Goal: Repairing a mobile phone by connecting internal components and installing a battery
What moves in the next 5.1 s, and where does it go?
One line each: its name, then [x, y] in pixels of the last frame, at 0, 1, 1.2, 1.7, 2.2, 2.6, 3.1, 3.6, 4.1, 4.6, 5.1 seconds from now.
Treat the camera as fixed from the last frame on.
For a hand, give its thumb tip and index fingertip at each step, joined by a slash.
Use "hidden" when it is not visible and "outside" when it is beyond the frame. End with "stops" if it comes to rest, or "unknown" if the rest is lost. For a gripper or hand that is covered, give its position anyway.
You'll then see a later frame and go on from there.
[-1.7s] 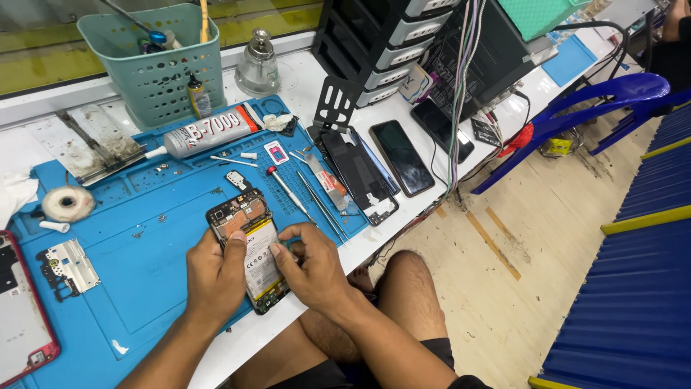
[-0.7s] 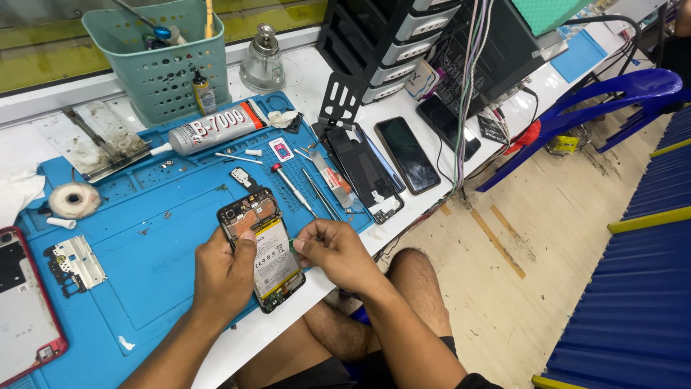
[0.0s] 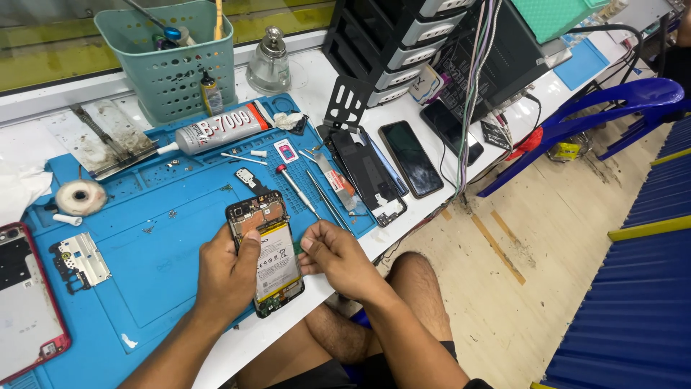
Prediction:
opened smartphone chassis: [266, 254] [257, 240] [260, 237] [262, 222] [260, 248] [256, 273] [242, 245] [264, 242] [271, 246] [269, 254] [275, 246]
white phone battery with yellow edges: [273, 261] [266, 248] [270, 245] [274, 222] [273, 241] [265, 259] [247, 244] [265, 245] [276, 246] [273, 257] [274, 251]
left hand: [254, 233]/[264, 232] [239, 225]/[249, 216] [244, 227]/[254, 213] [229, 232]/[257, 209] [196, 206]/[283, 225] [251, 235]/[302, 245] [218, 236]/[255, 241] [236, 241]/[253, 244] [256, 231]/[276, 220] [261, 241]/[276, 225] [259, 233]/[254, 220]
right hand: [304, 239]/[306, 249] [286, 234]/[293, 229] [293, 224]/[299, 228] [284, 186]/[280, 187] [265, 206]/[265, 209] [249, 229]/[247, 231] [259, 217]/[251, 208] [275, 219]/[262, 213] [277, 222]/[268, 212] [271, 220]/[263, 215] [265, 213]/[261, 215]

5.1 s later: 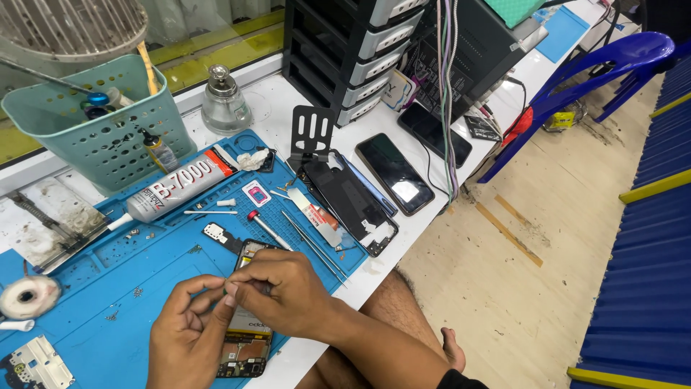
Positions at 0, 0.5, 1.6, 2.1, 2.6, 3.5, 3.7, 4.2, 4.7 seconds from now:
white phone battery with yellow edges: [249, 320] [250, 315] [250, 314] [246, 303] [249, 301] [254, 299] stops
left hand: [232, 298]/[225, 283] [230, 292]/[229, 290] [225, 303]/[228, 307] [225, 299]/[222, 304] stops
right hand: [227, 286]/[225, 286] [227, 289]/[222, 286] [236, 270]/[227, 274] [257, 256]/[258, 262] [295, 226]/[284, 244] [363, 222]/[366, 213] [378, 230]/[388, 225] [436, 246]/[451, 243] [470, 307]/[470, 325]

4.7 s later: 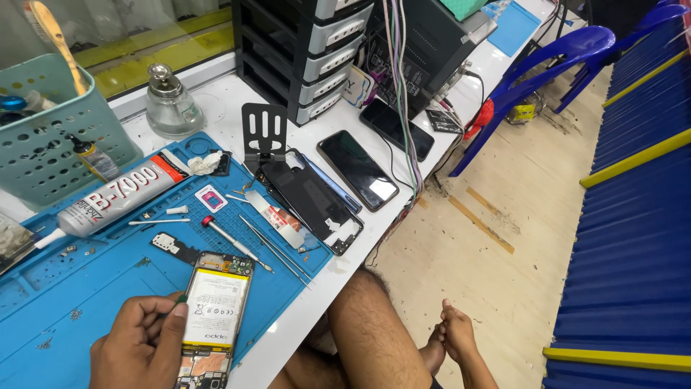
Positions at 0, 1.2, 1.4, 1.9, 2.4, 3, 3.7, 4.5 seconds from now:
left hand: [183, 308]/[176, 315] [177, 307]/[169, 313] [181, 309]/[175, 312] [186, 309]/[179, 311] [185, 308]/[180, 311] [193, 312]/[190, 307] [191, 312]/[191, 307] [182, 315]/[182, 303]
right hand: [444, 299]/[446, 316] [513, 263]/[520, 264] [419, 220]/[426, 199] [444, 226]/[435, 225] [453, 229]/[448, 226] [384, 280]/[365, 272] [377, 303]/[378, 285] [219, 322]/[202, 323]

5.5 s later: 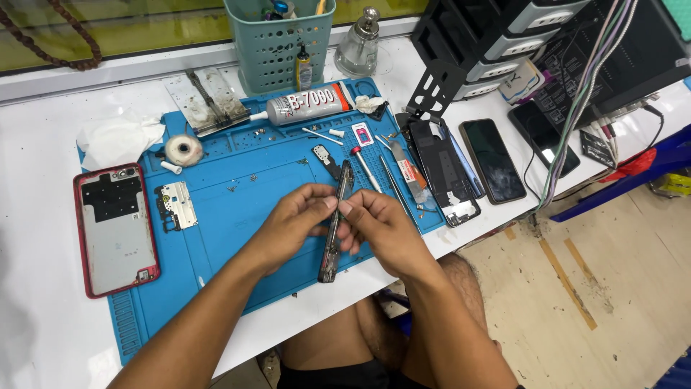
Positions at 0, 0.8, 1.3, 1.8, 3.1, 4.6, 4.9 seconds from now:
opened smartphone chassis: [336, 223] [326, 218] [316, 223] [315, 226] [306, 232] [307, 225] [310, 224]
white phone battery with yellow edges: [340, 216] [334, 201] [330, 190] [330, 206] [333, 208] [341, 207] [342, 208]
left hand: [333, 201]/[338, 195] [331, 201]/[351, 234] [323, 191]/[329, 240] [314, 192]/[327, 247] [305, 199]/[320, 218] [301, 184]/[324, 193] [304, 183]/[327, 188]
right hand: [341, 203]/[339, 218] [333, 201]/[332, 227] [321, 208]/[325, 232] [319, 204]/[333, 229] [322, 205]/[336, 232] [349, 203]/[359, 221] [352, 201]/[361, 220]

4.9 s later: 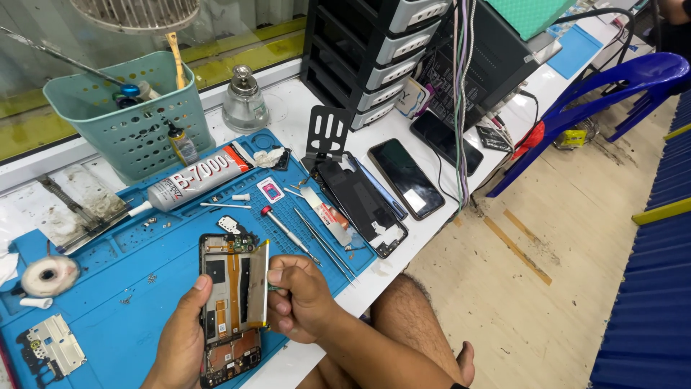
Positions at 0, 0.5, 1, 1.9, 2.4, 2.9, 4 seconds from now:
opened smartphone chassis: [231, 310] [220, 303] [213, 302] [214, 303] [214, 301] [216, 295] [213, 304]
white phone battery with yellow edges: [258, 285] [259, 277] [258, 273] [260, 275] [264, 267] [263, 258] [363, 263]
left hand: [205, 275]/[240, 265] [189, 274]/[230, 255] [179, 273]/[223, 247] [180, 274]/[222, 248] [179, 273]/[221, 250] [183, 270]/[233, 254] [185, 277]/[231, 245]
right hand: [268, 274]/[283, 291] [278, 263]/[290, 282] [264, 268]/[282, 272] [270, 274]/[268, 254] [280, 262]/[275, 249] [275, 261]/[279, 249] [375, 273]/[373, 256]

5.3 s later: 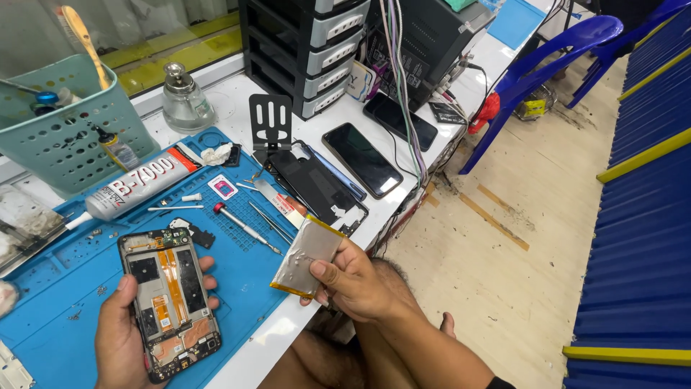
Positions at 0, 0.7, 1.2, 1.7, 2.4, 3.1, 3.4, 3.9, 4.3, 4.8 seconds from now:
opened smartphone chassis: [170, 303] [165, 295] [166, 304] [173, 308] [215, 314] [167, 285] [156, 291] [150, 296] stops
white phone battery with yellow edges: [308, 257] [357, 222] [296, 221] [283, 222] [311, 219] stops
left hand: [130, 278]/[185, 247] [125, 273]/[188, 253] [130, 280]/[181, 247] [133, 277]/[188, 249] [153, 278]/[210, 277] [124, 285]/[137, 242] [132, 279]/[168, 241] [129, 278]/[173, 249] stops
right hand: [315, 266]/[306, 243] [356, 223]/[362, 201] [319, 216]/[298, 197] [273, 232]/[273, 204] [233, 283]/[208, 254] [220, 297]/[225, 252] [216, 321]/[210, 276] [214, 327]/[210, 288] stops

